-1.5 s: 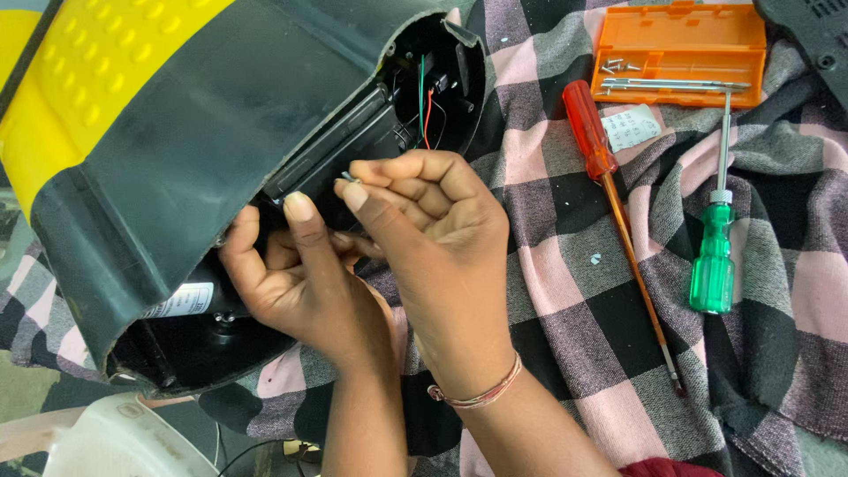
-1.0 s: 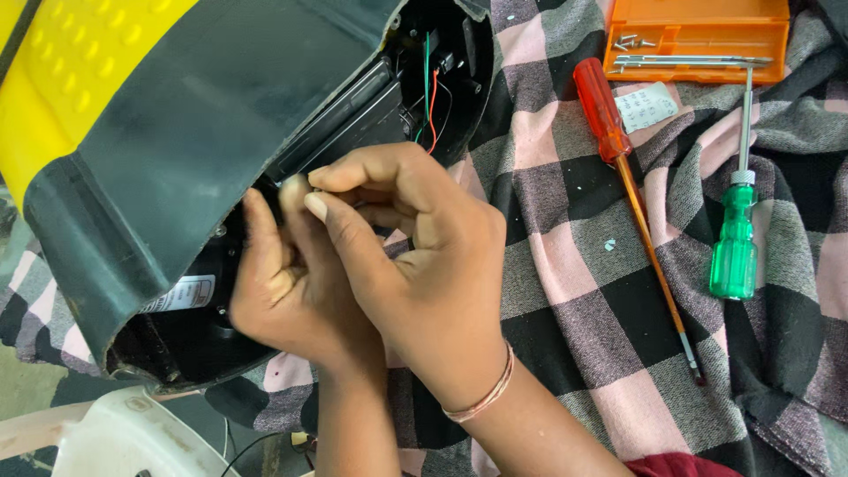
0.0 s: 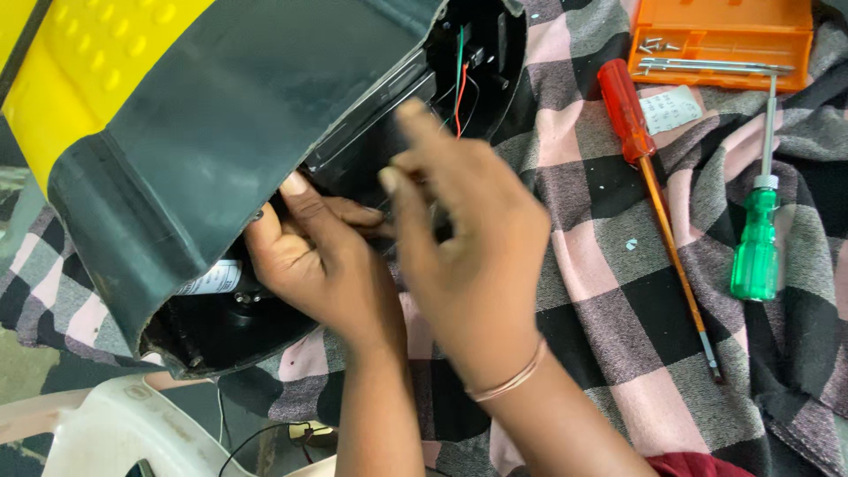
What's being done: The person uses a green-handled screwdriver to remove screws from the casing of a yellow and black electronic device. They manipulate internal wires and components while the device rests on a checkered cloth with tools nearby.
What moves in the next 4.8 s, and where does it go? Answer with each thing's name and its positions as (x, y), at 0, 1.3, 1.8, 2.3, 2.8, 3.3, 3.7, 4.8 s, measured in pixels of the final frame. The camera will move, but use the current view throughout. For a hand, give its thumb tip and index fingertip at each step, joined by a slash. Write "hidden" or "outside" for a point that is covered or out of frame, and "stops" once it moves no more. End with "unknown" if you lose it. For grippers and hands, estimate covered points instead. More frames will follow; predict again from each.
left hand: (294, 179)/(294, 161) (325, 214)/(276, 170) (353, 195)/(306, 164) (331, 200)/(302, 170) (324, 188)/(318, 166) (314, 194)/(308, 164) (309, 196)/(310, 169) (306, 208)/(287, 179)
right hand: (395, 177)/(403, 97) (358, 239)/(342, 157) (378, 215)/(344, 140) (357, 206)/(333, 169) (297, 177)/(279, 187) (287, 171)/(256, 191) (293, 177)/(279, 177) (309, 202)/(294, 188)

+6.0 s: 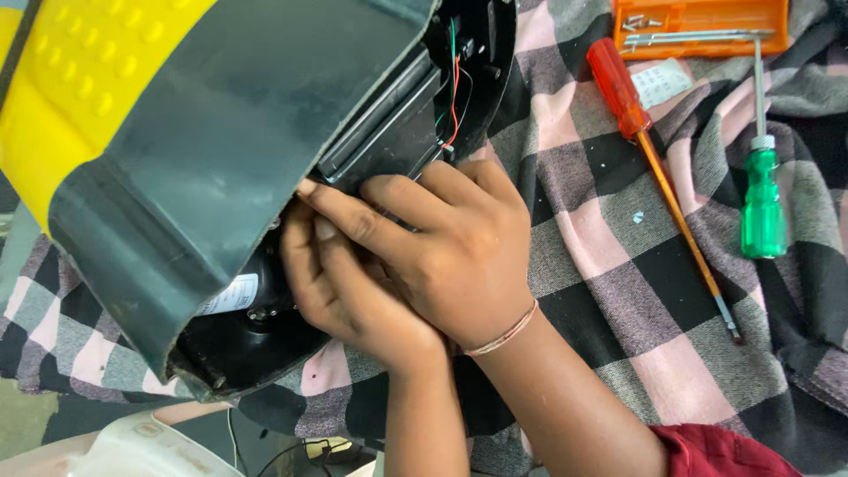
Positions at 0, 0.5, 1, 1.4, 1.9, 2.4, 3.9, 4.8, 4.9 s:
green-handled screwdriver: (762, 158) (762, 158) (762, 158) (762, 158) (762, 158) (778, 142) (420, 322) (433, 277) (431, 283)
left hand: (321, 226)/(316, 187) (317, 227)/(279, 171) (309, 246)/(286, 184) (313, 238)/(293, 182) (309, 242)/(296, 176) (308, 238)/(292, 176) (280, 227)/(298, 179) (307, 224)/(377, 185) (310, 227)/(378, 194)
right hand: (344, 230)/(308, 181) (341, 235)/(296, 178) (338, 244)/(300, 183) (351, 249)/(303, 189) (751, 123)/(713, 74) (783, 217)/(791, 238) (422, 390)/(429, 363) (448, 341)/(473, 307) (449, 321)/(450, 305)

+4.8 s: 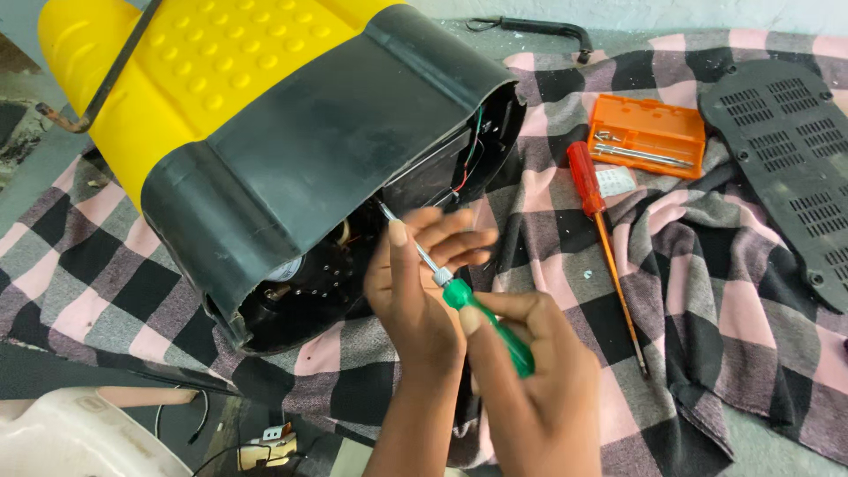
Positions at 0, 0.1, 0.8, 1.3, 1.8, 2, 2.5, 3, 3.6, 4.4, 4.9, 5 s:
green-handled screwdriver: (454, 290) (454, 294) (459, 294) (444, 310) (469, 304) (453, 315) (469, 300) (466, 286) (476, 275) (442, 296) (447, 297) (461, 292)
left hand: (395, 231)/(437, 217) (393, 234)/(439, 223) (393, 241)/(419, 241) (395, 229)/(405, 244) (410, 231)/(420, 243) (418, 238)/(416, 255) (418, 226)/(414, 248) (404, 249)/(447, 222) (438, 264)/(406, 215) (440, 269)/(411, 220) (438, 260)/(402, 227) (429, 259)/(417, 227)
right hand: (472, 330)/(485, 314) (480, 314)/(470, 309) (509, 337)/(510, 313) (462, 381)/(478, 327) (503, 349)/(464, 314) (528, 342)/(527, 298) (511, 423)/(484, 311) (526, 364)/(507, 280) (538, 339)/(521, 277) (500, 391)/(495, 327) (522, 398)/(495, 363) (545, 384)/(497, 364)

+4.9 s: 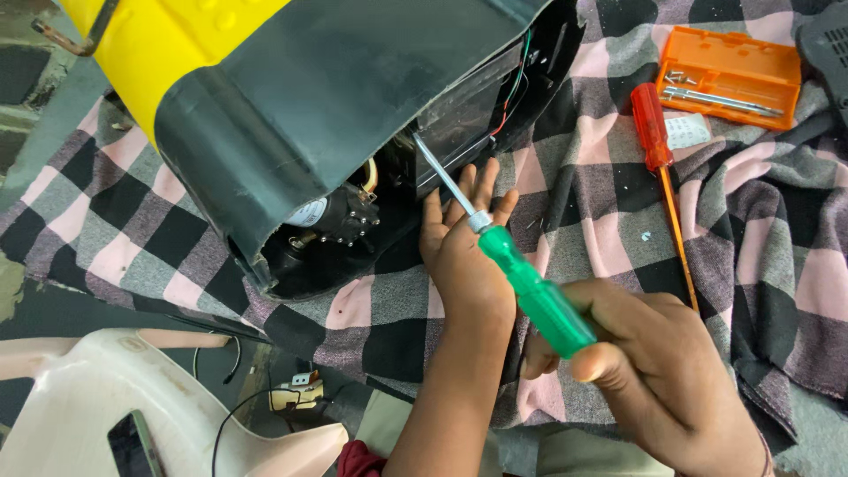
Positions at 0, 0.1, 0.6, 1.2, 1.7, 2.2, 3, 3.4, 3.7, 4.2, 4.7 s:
green-handled screwdriver: (493, 238) (510, 233) (524, 240) (486, 252) (483, 249) (478, 251) (480, 245) (483, 225) (480, 256) (485, 252) (402, 234)
left hand: (478, 205)/(438, 170) (468, 203)/(454, 170) (451, 209)/(500, 186) (449, 210)/(470, 216) (436, 210)/(466, 221) (434, 206)/(463, 217) (437, 202)/(464, 220) (459, 194)/(463, 185) (462, 181)/(452, 153) (467, 166)/(474, 152) (373, 141)/(405, 147)
right hand: (583, 356)/(543, 317) (616, 341)/(547, 318) (627, 323)/(554, 340) (586, 306)/(584, 245) (515, 188)/(506, 84) (511, 195)/(504, 90) (518, 202)/(525, 93) (548, 176)/(548, 113) (533, 131)/(527, 125) (544, 90)/(538, 96) (672, 90)/(644, 111)

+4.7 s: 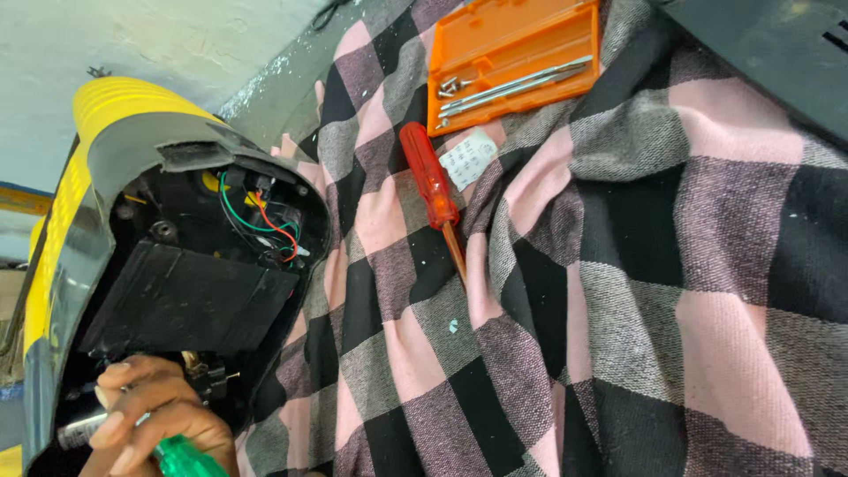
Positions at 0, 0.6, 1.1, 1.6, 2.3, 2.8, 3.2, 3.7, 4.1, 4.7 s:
green-handled screwdriver: (166, 448) (155, 441) (170, 433) outside outside outside outside outside outside outside
left hand: (98, 389)/(113, 386) (106, 388)/(150, 346) (116, 404)/(133, 377) (84, 436)/(119, 387) (87, 434)/(119, 386) (114, 413)/(116, 416) (104, 415)/(140, 364) (91, 421)/(98, 367) (76, 427)/(102, 355) (88, 425)/(120, 356)
right hand: (427, 122)/(457, 140) outside outside outside outside outside outside outside outside outside

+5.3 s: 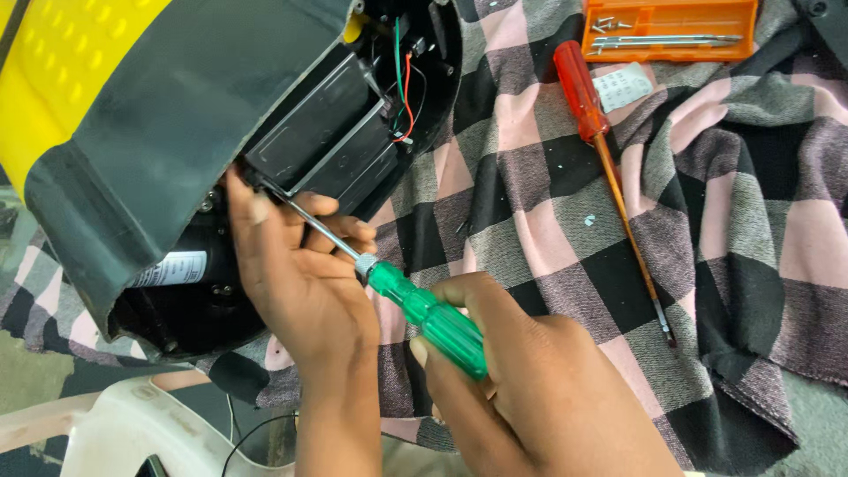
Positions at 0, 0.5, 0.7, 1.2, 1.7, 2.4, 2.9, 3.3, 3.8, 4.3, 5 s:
green-handled screwdriver: (382, 276) (387, 278) (411, 281) (444, 268) (442, 270) (421, 281) (392, 266) (398, 267) (392, 270) (375, 274) (308, 313)
left hand: (253, 208)/(228, 156) (271, 204)/(252, 162) (274, 201)/(254, 165) (265, 192)/(254, 162) (253, 187)/(252, 165) (248, 176)/(265, 177) (237, 181)/(254, 185) (235, 180)/(258, 184) (234, 178)/(259, 183) (273, 229)/(306, 200) (235, 216)/(255, 241)
right hand: (439, 377)/(434, 308) (441, 372)/(440, 310) (464, 358)/(463, 317) (504, 343)/(500, 308) (507, 345)/(502, 302) (476, 367)/(487, 320) (435, 354)/(457, 301) (442, 349)/(463, 301) (436, 371)/(454, 321) (460, 304)/(406, 400) (340, 422)/(379, 398)

